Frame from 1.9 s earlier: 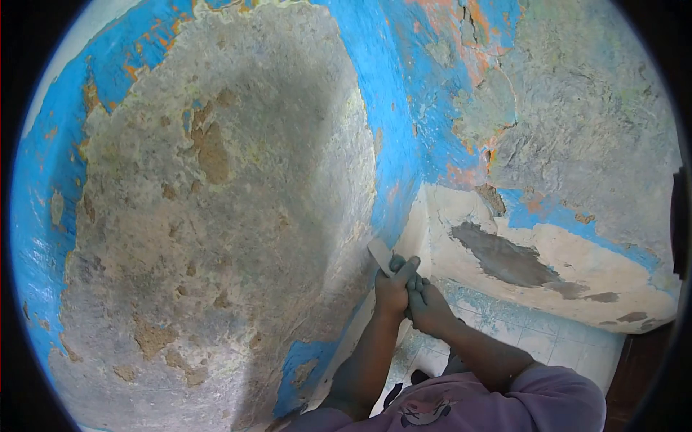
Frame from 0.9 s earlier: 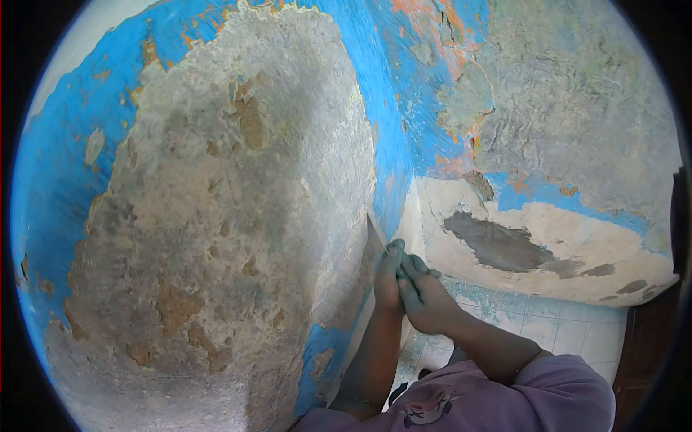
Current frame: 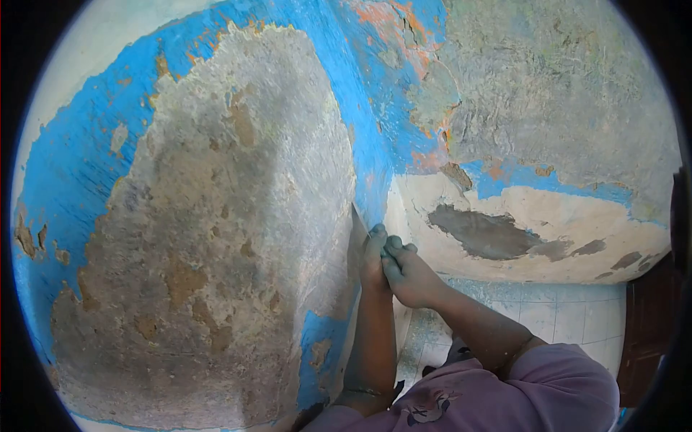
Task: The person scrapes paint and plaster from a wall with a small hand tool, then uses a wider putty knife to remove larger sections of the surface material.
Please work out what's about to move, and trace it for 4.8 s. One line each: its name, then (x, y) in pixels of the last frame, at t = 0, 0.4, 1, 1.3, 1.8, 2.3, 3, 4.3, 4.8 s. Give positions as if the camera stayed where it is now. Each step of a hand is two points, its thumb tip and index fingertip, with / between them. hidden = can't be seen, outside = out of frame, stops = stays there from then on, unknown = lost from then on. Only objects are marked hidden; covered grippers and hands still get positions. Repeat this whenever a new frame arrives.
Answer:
putty knife with green handle: (368, 229) (368, 221) (371, 215) (371, 216) (370, 213) (365, 215) (369, 203) (370, 212) (372, 210)
left hand: (379, 231)/(380, 228) (383, 224)/(386, 223) (387, 219)/(384, 208) (387, 220)/(388, 217) (382, 213)/(383, 214) (379, 213)/(379, 211) (385, 210)/(384, 206) (387, 219)/(385, 214) (384, 212)/(383, 207)
right hand: (388, 262)/(386, 255) (390, 256)/(385, 250) (391, 249)/(387, 240) (392, 245)/(388, 239) (389, 240)/(386, 237) (389, 248)/(385, 246) (389, 232)/(384, 230) (393, 244)/(385, 240) (395, 239)/(385, 234)

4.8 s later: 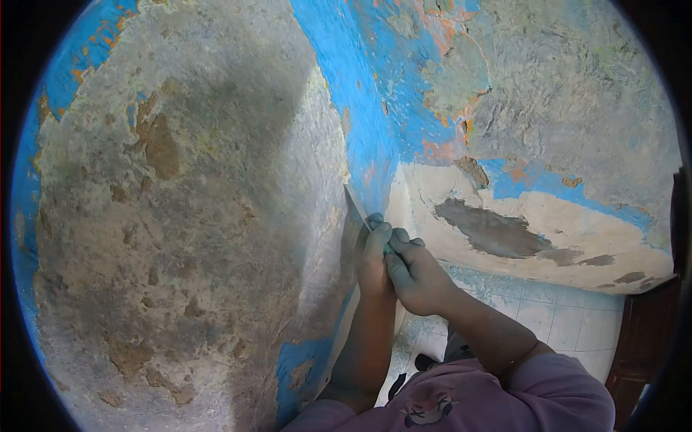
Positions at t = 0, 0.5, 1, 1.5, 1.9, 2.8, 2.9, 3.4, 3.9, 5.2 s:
putty knife with green handle: (368, 222) (366, 220) (365, 226) (365, 214) (365, 216) (368, 238) (369, 212) (370, 236) (372, 232) (370, 218)
left hand: (381, 227)/(381, 219) (379, 225)/(378, 219) (384, 228)/(381, 220) (392, 219)/(385, 209) (387, 224)/(385, 215) (385, 238)/(386, 233) (386, 231)/(387, 230) (381, 240)/(384, 236) (386, 237)/(384, 225) (385, 228)/(384, 223)

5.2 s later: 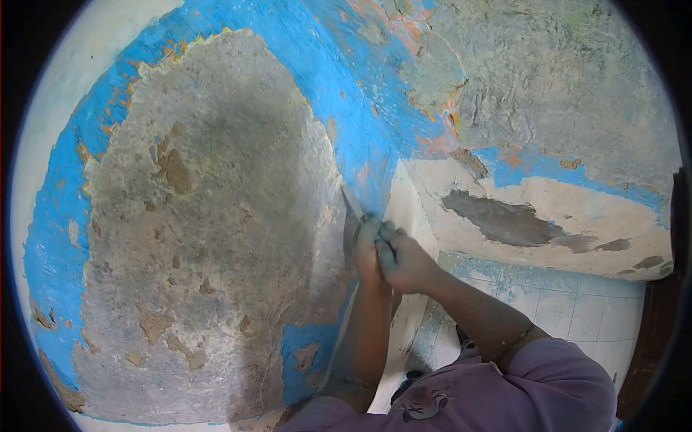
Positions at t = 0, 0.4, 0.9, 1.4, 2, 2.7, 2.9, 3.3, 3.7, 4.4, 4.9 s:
putty knife with green handle: (360, 213) (363, 215) (360, 216) (362, 223) (366, 224) (368, 235) (368, 260) (354, 266) (362, 258) stops
left hand: (374, 221)/(374, 217) (378, 224)/(380, 222) (371, 222)/(375, 219) (374, 226)/(375, 219) (376, 224)/(377, 218) (375, 248)/(384, 237) (378, 275)/(388, 266) (366, 283)/(370, 283) (360, 279)/(372, 278) (359, 273)/(384, 278) (360, 272)/(383, 278)
right hand: (382, 253)/(375, 238) (385, 255)/(377, 245) (380, 253)/(371, 241) (381, 256)/(375, 243) (385, 255)/(378, 243) (388, 267)/(379, 241) (387, 285)/(372, 273) (389, 272)/(374, 249) (384, 248)/(377, 225) (361, 260)/(354, 229) (359, 258)/(354, 226)

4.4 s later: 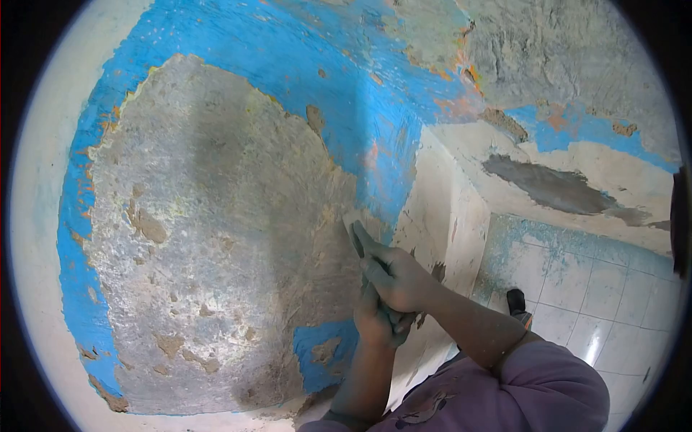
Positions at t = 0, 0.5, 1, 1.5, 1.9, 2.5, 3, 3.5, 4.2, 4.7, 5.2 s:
putty knife with green handle: (368, 257) (370, 251) (369, 248) (369, 259) (367, 248) (369, 247) (370, 248) (371, 237) (408, 265) (389, 253) (392, 263)
left hand: (367, 275)/(394, 281) (371, 273)/(395, 278) (370, 270)/(391, 270) (369, 280)/(393, 281) (370, 267)/(385, 252) (378, 267)/(394, 260) (383, 272)/(396, 261) (380, 256)/(396, 252) (406, 290)/(419, 288) (390, 279)/(410, 273) (404, 287)/(427, 286)
right hand: (367, 263)/(361, 225) (366, 259)/(363, 220) (365, 253)/(363, 241) (365, 267)/(356, 251) (364, 254)/(360, 247) (366, 251)/(359, 210) (364, 259)/(360, 229) (364, 237)/(361, 214) (407, 250)/(397, 250) (380, 253)/(382, 222) (381, 264)/(381, 243)

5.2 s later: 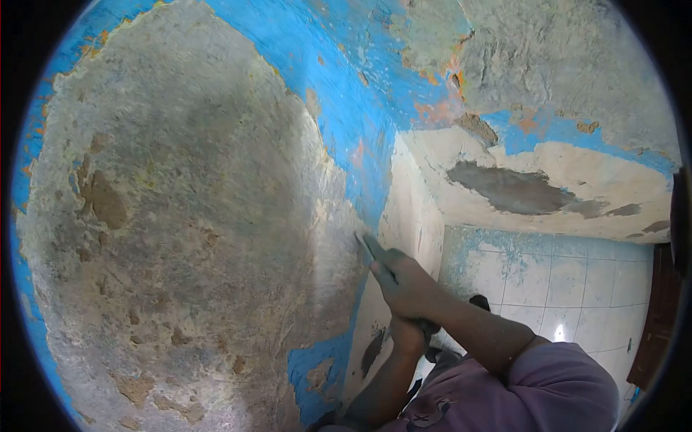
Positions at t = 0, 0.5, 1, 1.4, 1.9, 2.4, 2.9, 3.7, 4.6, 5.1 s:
putty knife with green handle: (383, 268) (381, 258) (382, 267) (382, 249) (382, 257) (381, 264) (382, 270) (379, 259) (375, 242) (378, 246)
left hand: (395, 292)/(418, 289) (395, 288)/(418, 282) (405, 294)/(421, 282) (403, 291)/(415, 280) (401, 296)/(411, 280) (396, 294)/(409, 276) (400, 294)/(410, 280) (393, 291)/(406, 274) (396, 274)/(414, 262) (394, 276)/(412, 259)
right hand: (377, 266)/(371, 246) (374, 255)/(371, 249) (377, 262)/(372, 234) (375, 247)/(370, 219) (376, 255)/(372, 225) (373, 256)/(368, 226) (376, 261)/(371, 237) (371, 259)/(365, 228) (365, 239)/(364, 210) (370, 244)/(365, 217)

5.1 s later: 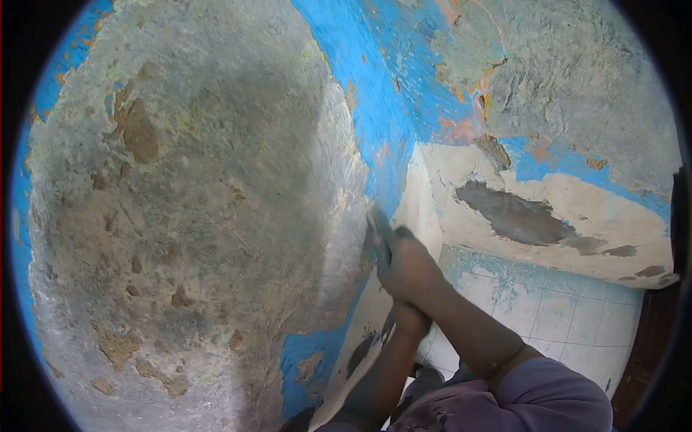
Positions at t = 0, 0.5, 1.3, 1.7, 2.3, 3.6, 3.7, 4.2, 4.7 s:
putty knife with green handle: (387, 246) (388, 254) (389, 242) (390, 243) (384, 260) (386, 235) (386, 244) (389, 223) (389, 238)
left hand: (397, 279)/(416, 265) (405, 281)/(421, 265) (403, 282)/(420, 265) (404, 278)/(420, 267) (383, 295)/(407, 301) (410, 276)/(419, 275) (412, 284)/(422, 281) (414, 271)/(413, 265) (407, 278)/(416, 279)
right hand: (381, 242)/(380, 215) (380, 250)/(378, 221) (383, 240)/(379, 207) (381, 235)/(379, 204) (376, 273)/(380, 233) (377, 229)/(373, 204) (377, 234)/(373, 206) (373, 220)/(372, 201) (373, 231)/(372, 200)

